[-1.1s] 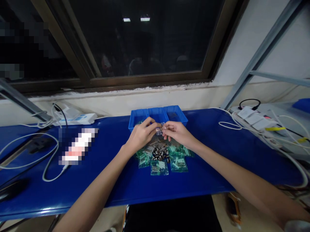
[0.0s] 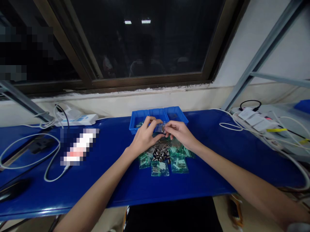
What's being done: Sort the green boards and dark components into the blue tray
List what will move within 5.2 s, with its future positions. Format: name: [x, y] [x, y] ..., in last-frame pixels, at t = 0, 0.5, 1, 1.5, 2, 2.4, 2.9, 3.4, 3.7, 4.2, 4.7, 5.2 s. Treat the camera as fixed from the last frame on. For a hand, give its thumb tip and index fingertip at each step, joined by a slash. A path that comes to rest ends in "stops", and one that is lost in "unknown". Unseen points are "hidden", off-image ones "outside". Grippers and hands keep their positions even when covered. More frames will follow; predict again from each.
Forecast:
small clear bag of metal parts: [160, 128] [161, 126] [169, 116] [172, 118] stops
left hand: [163, 133]/[162, 123] [161, 126]/[163, 126] [156, 123]/[158, 121] [155, 127]/[158, 125] [157, 131]/[160, 130] [158, 132]/[160, 131] [158, 132]/[160, 131] [152, 126]/[155, 124] [153, 127]/[155, 125] [153, 127]/[155, 125] [159, 130]/[160, 129] [161, 131]/[161, 130]
right hand: [164, 128]/[165, 132] [165, 127]/[161, 128] [176, 116]/[172, 116] [171, 127]/[169, 128] [160, 153]/[158, 152] [159, 152]/[160, 152] [162, 150]/[162, 151] [168, 131]/[166, 131] [171, 128]/[170, 129] [171, 127]/[170, 129] [163, 132]/[162, 133] [164, 130]/[161, 132]

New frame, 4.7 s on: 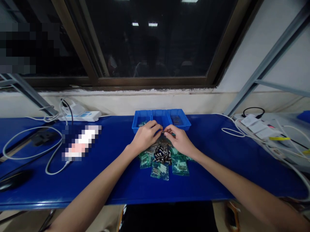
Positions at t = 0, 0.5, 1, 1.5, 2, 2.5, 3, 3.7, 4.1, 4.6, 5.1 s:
small dark cylindrical component: [163, 131] [164, 130] [165, 130] [165, 130] [165, 131] [164, 130] [166, 130] [167, 128] [165, 122] stops
left hand: [161, 131]/[162, 130] [163, 132]/[163, 131] [163, 131]/[164, 130] [163, 131]/[165, 129] [163, 131]/[163, 131] [164, 131]/[162, 136] [165, 133]/[163, 131] [159, 127]/[159, 131] [158, 130]/[159, 130] [160, 138]/[159, 135] [160, 133]/[161, 133]
right hand: [166, 133]/[164, 133] [166, 131]/[163, 132] [165, 133]/[163, 135] [165, 131]/[166, 137] [165, 134]/[166, 138] [166, 132]/[165, 133] [166, 133]/[166, 136] [167, 127]/[168, 128] [170, 126]/[167, 125] [164, 139]/[163, 137] [168, 133]/[164, 135]

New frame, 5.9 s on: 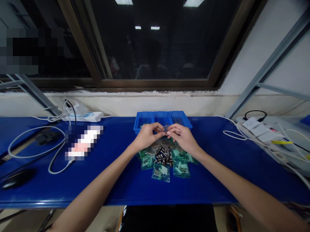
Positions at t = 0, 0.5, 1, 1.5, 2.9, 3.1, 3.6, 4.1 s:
left hand: [165, 133]/[164, 133] [164, 134]/[165, 129] [163, 134]/[165, 129] [163, 133]/[166, 124] [160, 132]/[169, 125] [160, 132]/[168, 126] [163, 131]/[164, 129] [163, 133]/[168, 123]
right hand: [168, 133]/[168, 131] [168, 133]/[167, 134] [167, 133]/[166, 134] [168, 131]/[168, 133] [171, 128]/[170, 130] [171, 128]/[170, 130] [170, 127]/[167, 125] [168, 131]/[167, 137]

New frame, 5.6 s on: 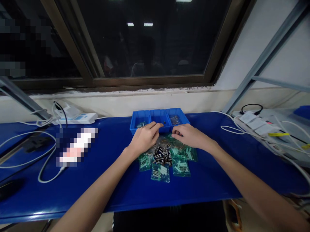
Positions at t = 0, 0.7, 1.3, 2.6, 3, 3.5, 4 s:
green bag of parts: [171, 138] [171, 138] [171, 138] [173, 139] [174, 137] [172, 136] [171, 130]
right hand: [173, 136]/[174, 139] [169, 139]/[171, 137] [171, 138]/[171, 134] [175, 143]/[170, 135] [174, 141]/[170, 136] [178, 135]/[173, 135] [176, 128]/[170, 127]

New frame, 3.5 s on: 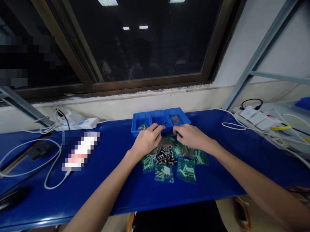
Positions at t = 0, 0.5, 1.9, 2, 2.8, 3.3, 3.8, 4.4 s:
green bag of parts: [173, 136] [172, 130] [164, 125] [164, 125] [165, 127] [168, 125] [164, 122] [164, 127]
left hand: [160, 133]/[165, 128] [160, 133]/[165, 128] [160, 128]/[159, 121] [159, 128]/[159, 120] [158, 130]/[163, 119] [158, 132]/[165, 120] [159, 129]/[159, 114] [161, 129]/[162, 122]
right hand: [179, 135]/[175, 135] [177, 128]/[171, 127] [167, 131]/[165, 134] [167, 131]/[166, 136] [166, 133]/[168, 139] [166, 132]/[165, 134] [167, 131]/[165, 127] [167, 131]/[167, 136]

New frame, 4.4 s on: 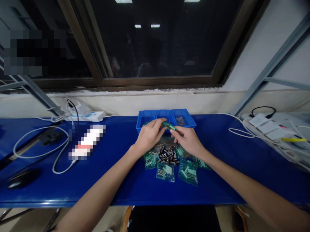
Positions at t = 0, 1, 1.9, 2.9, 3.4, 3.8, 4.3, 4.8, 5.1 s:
green bag of parts: [169, 126] [149, 110] [147, 120] stops
small clear bag of metal parts: hidden hidden [171, 141] [170, 130] [170, 129] [171, 128] stops
left hand: [166, 128]/[167, 121] [144, 115]/[150, 109] [158, 126]/[164, 123] [162, 129]/[167, 125] [168, 133]/[169, 131] [169, 130]/[171, 129] [168, 131]/[170, 124] [162, 130]/[171, 124] [166, 130]/[170, 127]
right hand: [171, 131]/[171, 136] [172, 132]/[167, 130] [168, 147]/[167, 140] [174, 126]/[172, 130] [174, 127]/[171, 125] [175, 129]/[170, 125] [174, 129]/[171, 131] stops

